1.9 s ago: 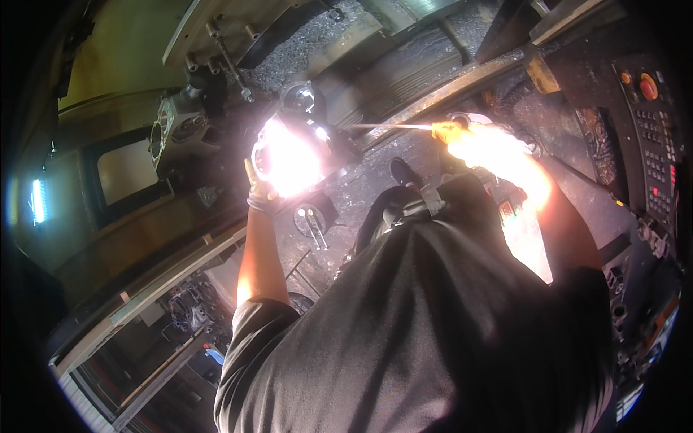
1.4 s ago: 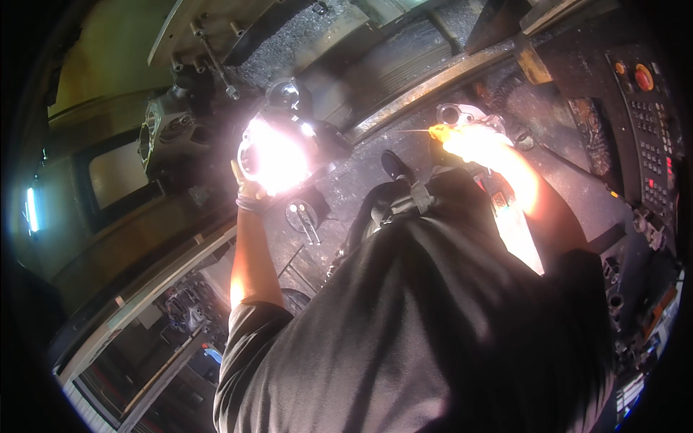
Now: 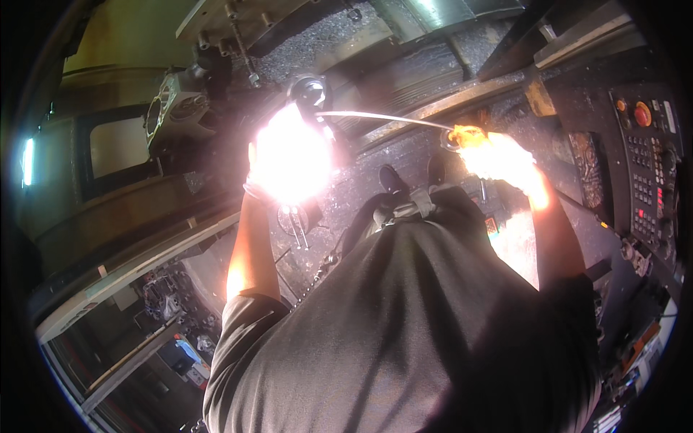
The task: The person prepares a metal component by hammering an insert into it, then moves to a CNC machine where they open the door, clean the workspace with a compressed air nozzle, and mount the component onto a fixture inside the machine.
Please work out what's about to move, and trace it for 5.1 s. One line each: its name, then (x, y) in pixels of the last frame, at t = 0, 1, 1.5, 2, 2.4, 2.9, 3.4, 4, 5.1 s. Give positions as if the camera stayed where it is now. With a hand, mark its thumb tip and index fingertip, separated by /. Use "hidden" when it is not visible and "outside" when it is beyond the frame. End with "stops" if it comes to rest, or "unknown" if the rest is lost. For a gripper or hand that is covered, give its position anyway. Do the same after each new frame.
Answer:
machined aluminum housing: (299, 143) (298, 147) (299, 149) (300, 146) (299, 147) (298, 139) (306, 134) (309, 144) (284, 130)
orange air blow gun with long nozzle: (467, 136) (486, 147) (471, 144) (475, 155) (462, 138) (537, 131) (555, 35) (547, 39) (547, 39)
left hand: (252, 145)/(281, 130) (250, 150)/(280, 135) (250, 151)/(274, 137) (247, 153)/(274, 138) (248, 152)/(272, 136) (256, 149)/(277, 136) (263, 149)/(290, 144) (262, 158)/(300, 151) (313, 175)/(284, 146)
right hand: (473, 151)/(469, 149) (497, 164)/(489, 158) (480, 160)/(482, 160) (481, 164)/(480, 163) (466, 152)/(463, 141) (522, 140)/(517, 131) (541, 45)/(540, 32) (395, 112)/(394, 109) (305, 116)/(307, 121)

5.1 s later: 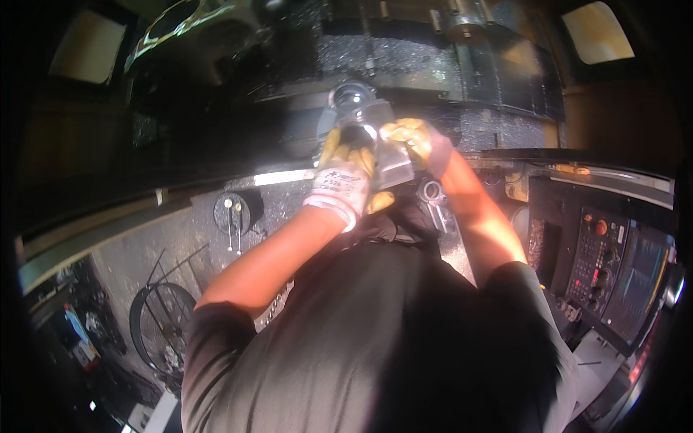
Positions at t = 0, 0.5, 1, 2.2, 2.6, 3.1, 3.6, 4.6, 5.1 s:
machined aluminum housing: (363, 135) (366, 133) (368, 140) (393, 143) (407, 106) (415, 61) (414, 41) (408, 26) (408, 27)
left hand: (385, 200)/(363, 154) (381, 181)/(361, 161) (386, 181)/(377, 157) (297, 142)/(294, 148) (319, 109)/(318, 109) (298, 87)/(320, 60) (302, 63)/(318, 38) (318, 36)/(333, 19) (330, 17)/(325, 25)
right hand: (392, 133)/(383, 138) (411, 125)/(396, 129) (424, 175)/(417, 181) (477, 136)/(465, 131) (495, 126)/(494, 110) (521, 72)/(494, 69) (505, 49)/(490, 48) (502, 37)/(489, 43) (503, 43)/(491, 44)

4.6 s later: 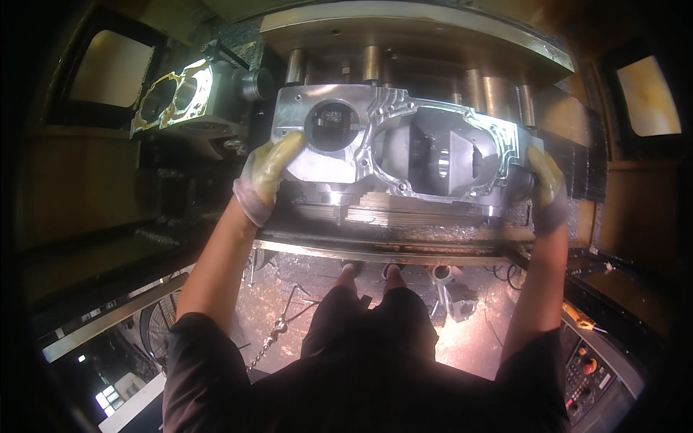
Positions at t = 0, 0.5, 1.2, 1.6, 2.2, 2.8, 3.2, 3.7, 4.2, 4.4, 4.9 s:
machined aluminum housing: (403, 146) (403, 146) (401, 147) (404, 151) (402, 153) (396, 155) (397, 150) (399, 147) (399, 162) (394, 151) (392, 143)
left hand: (285, 162)/(303, 138) (292, 145)/(299, 139) (287, 152)/(299, 136) (278, 157)/(257, 129) (275, 162)/(240, 141) (301, 161)/(242, 137) (298, 149)/(242, 132) (300, 153)/(241, 136) (247, 166)/(239, 154) (249, 159)/(274, 146) (238, 138)/(314, 116)
right hand: (541, 154)/(522, 154) (541, 161)/(525, 155) (533, 176)/(530, 157) (541, 156)/(528, 159) (539, 164)/(539, 152) (540, 165)/(528, 157) (536, 162)/(532, 148) (534, 163)/(530, 151) (523, 168)/(538, 150) (529, 164)/(538, 148) (529, 156)/(541, 140)

